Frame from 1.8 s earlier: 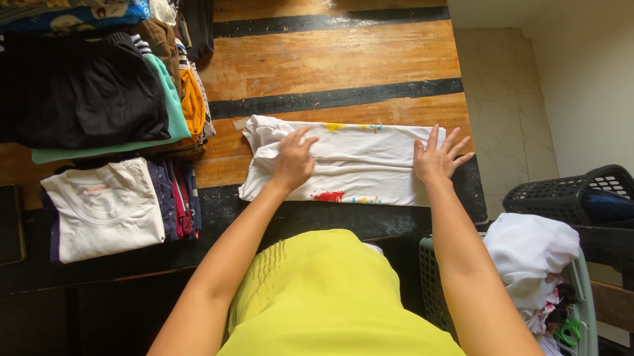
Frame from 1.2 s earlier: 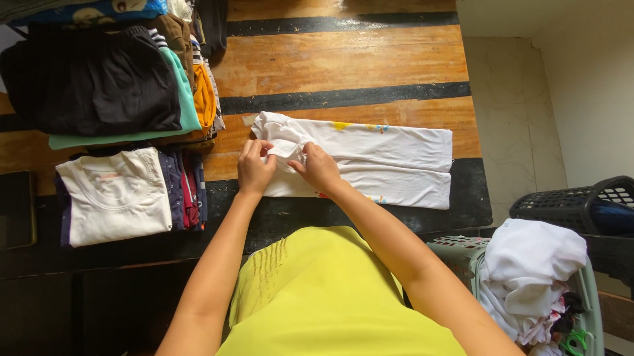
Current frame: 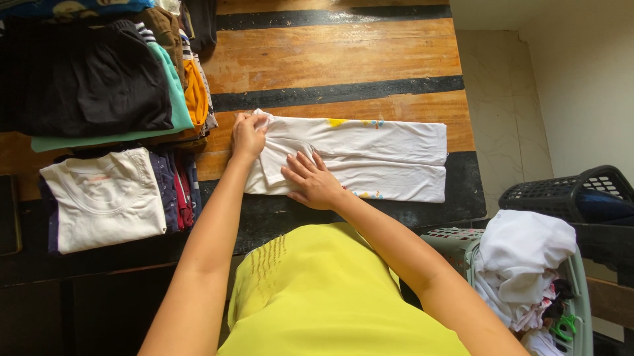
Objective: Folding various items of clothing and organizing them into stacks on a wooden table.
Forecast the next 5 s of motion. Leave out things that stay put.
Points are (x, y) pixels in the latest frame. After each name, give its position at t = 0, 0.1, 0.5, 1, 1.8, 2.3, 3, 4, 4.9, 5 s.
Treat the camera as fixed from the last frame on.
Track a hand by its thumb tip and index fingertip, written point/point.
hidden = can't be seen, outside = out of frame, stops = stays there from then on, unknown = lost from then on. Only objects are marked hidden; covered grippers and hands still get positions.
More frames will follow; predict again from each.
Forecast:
white T-shirt with colorful print: (347, 159) (346, 158) (334, 156) (339, 156) (338, 153) (321, 147) (314, 145) (317, 146) (332, 164) (350, 168)
left hand: (265, 128)/(265, 118) (260, 128)/(261, 116) (303, 140)/(289, 116) (314, 149)/(303, 123) (377, 186)/(373, 153) (338, 141)/(336, 127) (328, 155)/(333, 127) (339, 158)/(338, 136) (341, 188)/(344, 170) (354, 189)/(358, 170)
right hand: (290, 195)/(283, 167) (291, 196)/(284, 169) (325, 153)/(336, 127) (404, 152)/(417, 132) (425, 149)/(437, 151) (344, 157)/(354, 141) (344, 162)/(358, 138) (347, 146)/(368, 122) (389, 172)/(397, 166) (401, 163)/(403, 159)

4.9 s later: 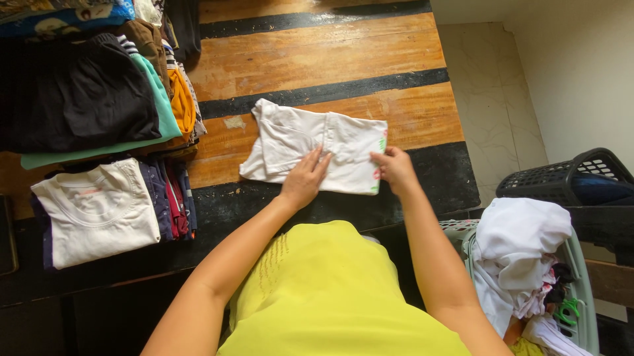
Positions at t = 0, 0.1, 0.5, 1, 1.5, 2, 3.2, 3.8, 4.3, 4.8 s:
white T-shirt with colorful print: (316, 149) (334, 152) (323, 160) (310, 161) (310, 160) (314, 147) (314, 68) (307, 128) (231, 155) (20, 182)
left hand: (326, 172)/(328, 153) (339, 171)/(341, 152) (297, 140)/(321, 138) (287, 159)/(295, 147) (313, 152)/(313, 132) (317, 164)/(297, 129) (273, 92)/(274, 84) (280, 138)/(275, 135) (207, 178)/(202, 149) outside
right hand: (372, 154)/(380, 148) (382, 143)/(385, 141) (312, 160)/(321, 135) (312, 161)/(319, 135) (310, 164)/(315, 136) (311, 148)/(313, 123) (353, 104)/(358, 101) (339, 133)/(335, 134) (273, 147)/(267, 150) (95, 161)/(94, 153)

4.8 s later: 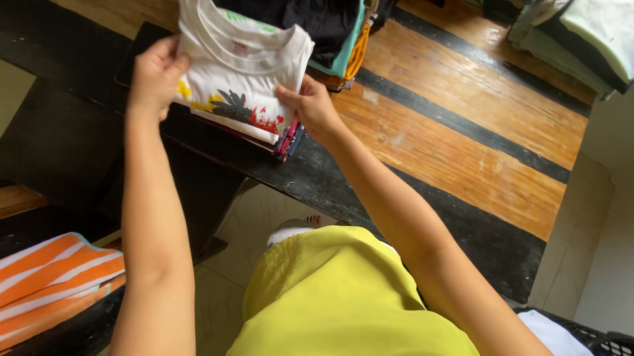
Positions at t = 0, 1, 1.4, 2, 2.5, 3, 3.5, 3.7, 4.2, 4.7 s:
white T-shirt with colorful print: (241, 77) (257, 71) (255, 73) (237, 215) stops
left hand: (194, 58)/(196, 38) (251, 65)/(236, 44) (249, 69)/(235, 47) (342, 75)/(349, 24) (508, 243)/(563, 239) outside outside outside outside outside
right hand: (281, 90)/(279, 81) (258, 102)/(279, 61) (257, 102)/(274, 64) (374, 145)/(400, 118) (515, 322)/(559, 338) outside outside outside outside outside

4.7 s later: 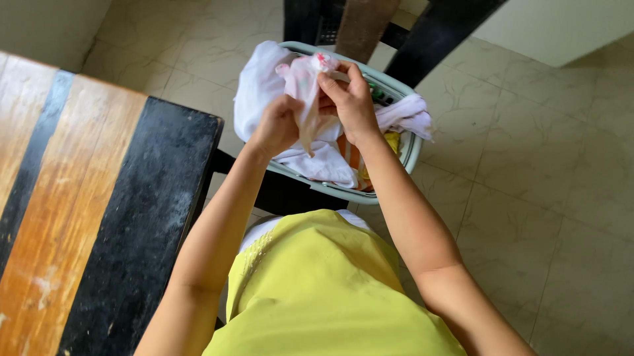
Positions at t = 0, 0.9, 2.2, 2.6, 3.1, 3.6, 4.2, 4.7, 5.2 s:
pink strawberry-print camisole: (307, 94) outside outside outside outside outside outside outside outside
left hand: (297, 103)/(322, 101) (12, 224)/outside outside (22, 265)/(34, 254) outside outside outside outside (29, 277)/(23, 283)
right hand: (322, 76)/(322, 69) outside outside outside (53, 187)/(53, 187) outside outside (84, 247)/(80, 263) (52, 248)/(52, 238)

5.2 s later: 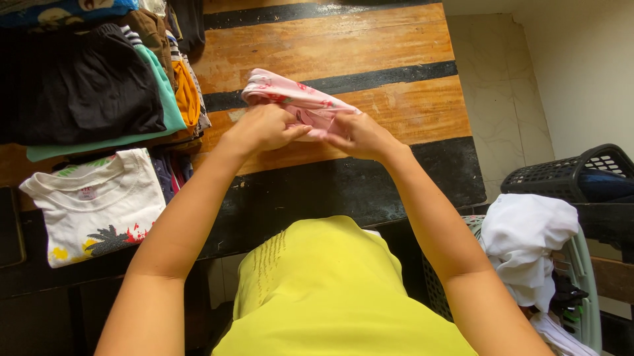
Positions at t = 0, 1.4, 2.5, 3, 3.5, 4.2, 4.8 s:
pink strawberry-print camisole: (300, 104) (327, 90) (301, 76) (302, 81) (301, 87) (300, 73) (311, 96)
left hand: (307, 139)/(292, 133) (235, 85)/(226, 78) (294, 133)/(291, 139) (293, 128)/(283, 120) (281, 133)/(277, 126) (244, 96)/(246, 84) (246, 101)/(241, 93)
right hand: (330, 144)/(333, 139) (471, 61)/(463, 71) (338, 127)/(343, 122) (337, 128)/(340, 119) (350, 126)/(354, 123) (367, 107)/(362, 96) (374, 108)/(379, 103)

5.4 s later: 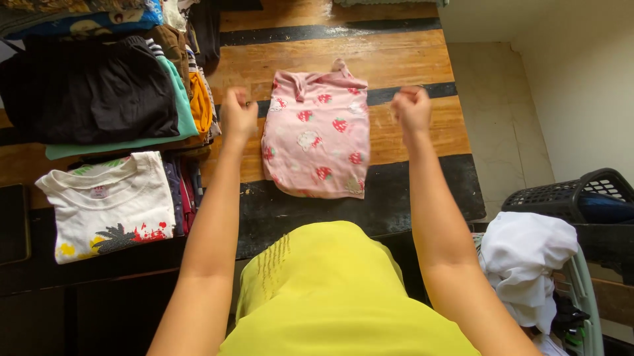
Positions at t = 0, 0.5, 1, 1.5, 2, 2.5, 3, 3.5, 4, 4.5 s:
pink strawberry-print camisole: (317, 133) (311, 122) (316, 123) (316, 118) (345, 143) (343, 142) (324, 153) (329, 155) (334, 154) (335, 155)
left hand: (255, 103)/(242, 92) (268, 168)/(264, 155) (270, 151)/(271, 147) (262, 156)/(257, 145) (305, 199)/(305, 197) (309, 152)/(297, 125) (231, 168)/(232, 161) (287, 174)/(283, 154) (304, 128)/(301, 117) (321, 143)/(310, 117)
right hand: (394, 98)/(399, 93) (330, 183)/(337, 175) (338, 182)/(345, 175) (343, 192)/(346, 174) (416, 155)/(415, 148) (346, 169)/(368, 149) (345, 173)/(354, 148) (344, 188)/(349, 161) (355, 136)/(371, 117) (354, 139)/(372, 117)

